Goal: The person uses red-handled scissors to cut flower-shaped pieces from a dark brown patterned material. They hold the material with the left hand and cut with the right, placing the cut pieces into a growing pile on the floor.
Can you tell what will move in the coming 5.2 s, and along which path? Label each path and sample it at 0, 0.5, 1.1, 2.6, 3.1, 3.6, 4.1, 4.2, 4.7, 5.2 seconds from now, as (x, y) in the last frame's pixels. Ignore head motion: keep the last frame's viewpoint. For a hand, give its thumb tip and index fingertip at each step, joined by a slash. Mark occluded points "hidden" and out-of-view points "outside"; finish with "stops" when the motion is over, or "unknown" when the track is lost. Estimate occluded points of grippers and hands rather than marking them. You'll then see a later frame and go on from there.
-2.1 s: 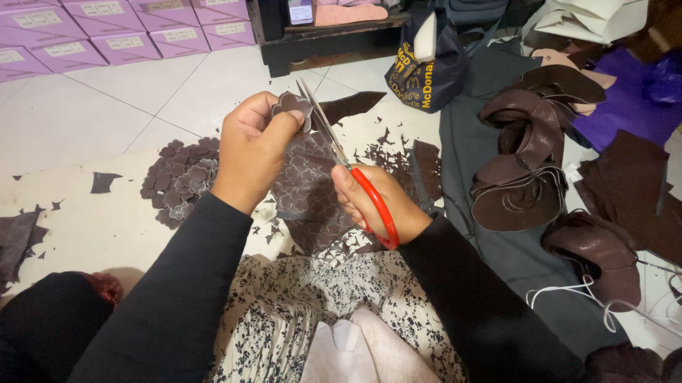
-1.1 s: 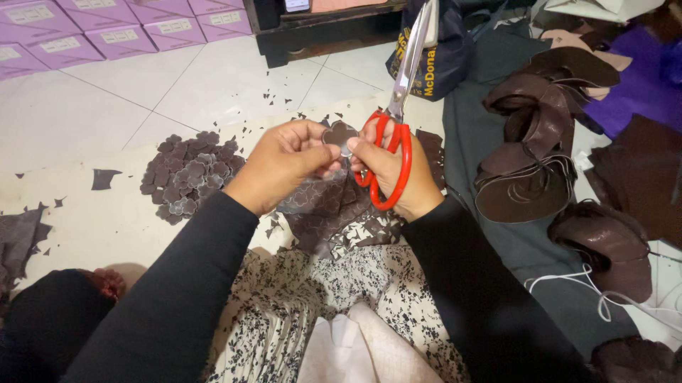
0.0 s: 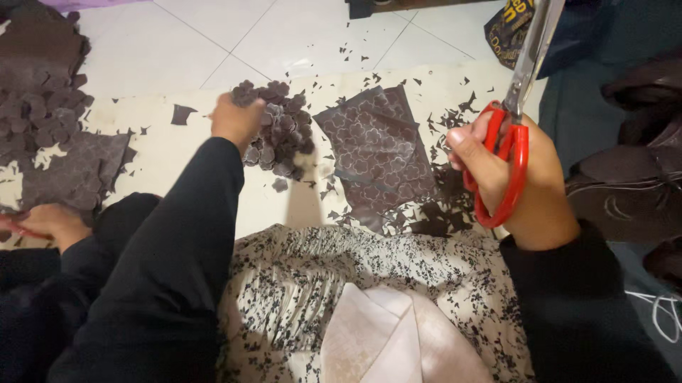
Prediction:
red-handled scissors: (514, 111) (576, 132) (652, 174) (523, 152) (490, 70) (453, 104) (469, 108) (471, 111) (473, 110) (474, 115)
brown leather strip with two flower outlines: hidden hidden hidden (417, 162) (425, 113) (413, 62) (428, 70) (431, 70) (437, 69) (421, 67)
left hand: (273, 86)/(234, 75) (416, 190)/(417, 186) (425, 250)/(438, 231) (433, 157)/(442, 158) (428, 99)/(441, 107) (424, 45)/(438, 46) (438, 41)/(451, 61) (442, 41)/(454, 60) (444, 43)/(456, 60) (435, 46)/(441, 62)
right hand: (453, 135)/(473, 155) (495, 139)/(508, 167) (558, 192)/(561, 203) (485, 162)/(497, 182) (439, 90)/(459, 94) (421, 125)/(430, 136) (440, 121)/(431, 121) (449, 120)/(446, 144) (459, 111)/(458, 149) (456, 119)/(456, 155)

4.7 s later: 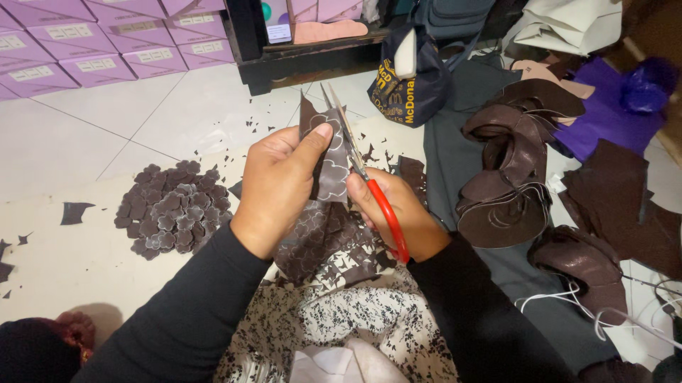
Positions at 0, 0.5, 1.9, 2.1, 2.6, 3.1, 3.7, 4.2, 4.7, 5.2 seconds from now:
red-handled scissors: (363, 174) (365, 179) (359, 195) (358, 198) (363, 188) (362, 179) (360, 185) (360, 184) (360, 182) (359, 178)
brown leather strip with two flower outlines: (325, 150) (312, 150) (288, 153) (294, 153) (304, 148) (322, 151) (312, 151) (311, 148) (306, 146) (305, 140)
left hand: (325, 131)/(339, 140) (319, 133)/(328, 143) (307, 154)/(311, 157) (313, 160)/(317, 162) (308, 141)/(317, 162) (324, 131)/(342, 141) (318, 140)/(323, 146) (321, 139)/(326, 143) (316, 135)/(324, 140) (301, 128)/(283, 115)
right hand: (352, 179)/(361, 206) (351, 185)/(360, 212) (344, 207)/(346, 223) (344, 211)/(352, 224) (350, 195)/(357, 217) (349, 182)/(356, 210) (343, 192)/(353, 212) (344, 190)/(343, 204) (345, 185)/(359, 213) (344, 186)/(344, 198)

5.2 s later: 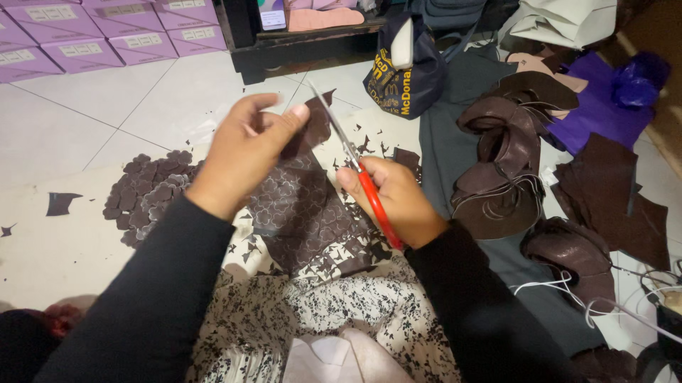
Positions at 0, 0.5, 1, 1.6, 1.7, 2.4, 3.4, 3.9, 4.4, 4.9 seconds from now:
brown leather strip with two flower outlines: (302, 128) (286, 115) (284, 119) (288, 120) (287, 119) (281, 119) (278, 111) (276, 102) stops
left hand: (298, 116)/(279, 102) (319, 119)/(328, 123) (313, 121)/(324, 127) (320, 122)/(329, 133) (319, 120)/(329, 131) (313, 117)/(322, 129) (313, 122)/(317, 139) (309, 117)/(311, 138) (304, 126)/(304, 135) (308, 134)/(309, 140)
right hand: (342, 175)/(341, 187) (339, 167)/(345, 194) (340, 171)/(344, 196) (343, 165)/(343, 194) (341, 164)/(344, 194) (336, 168)/(345, 197) (342, 177)/(350, 197) (342, 173)/(352, 200) (341, 181)/(339, 200) (343, 185)/(340, 203)

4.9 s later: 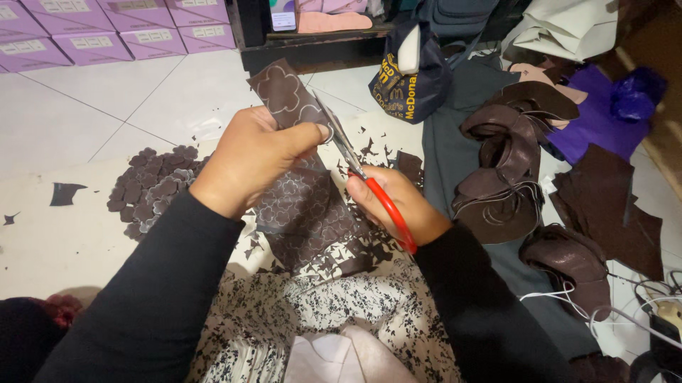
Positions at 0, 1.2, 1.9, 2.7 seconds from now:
brown leather strip with two flower outlines: (292, 100) (297, 102) (297, 95) (311, 91)
left hand: (320, 131)/(321, 137) (325, 114)/(326, 119) (320, 117)/(325, 115) (325, 116)/(328, 122)
right hand: (353, 182)/(348, 201) (355, 168)/(362, 201) (353, 166)/(358, 197) (346, 171)/(352, 200)

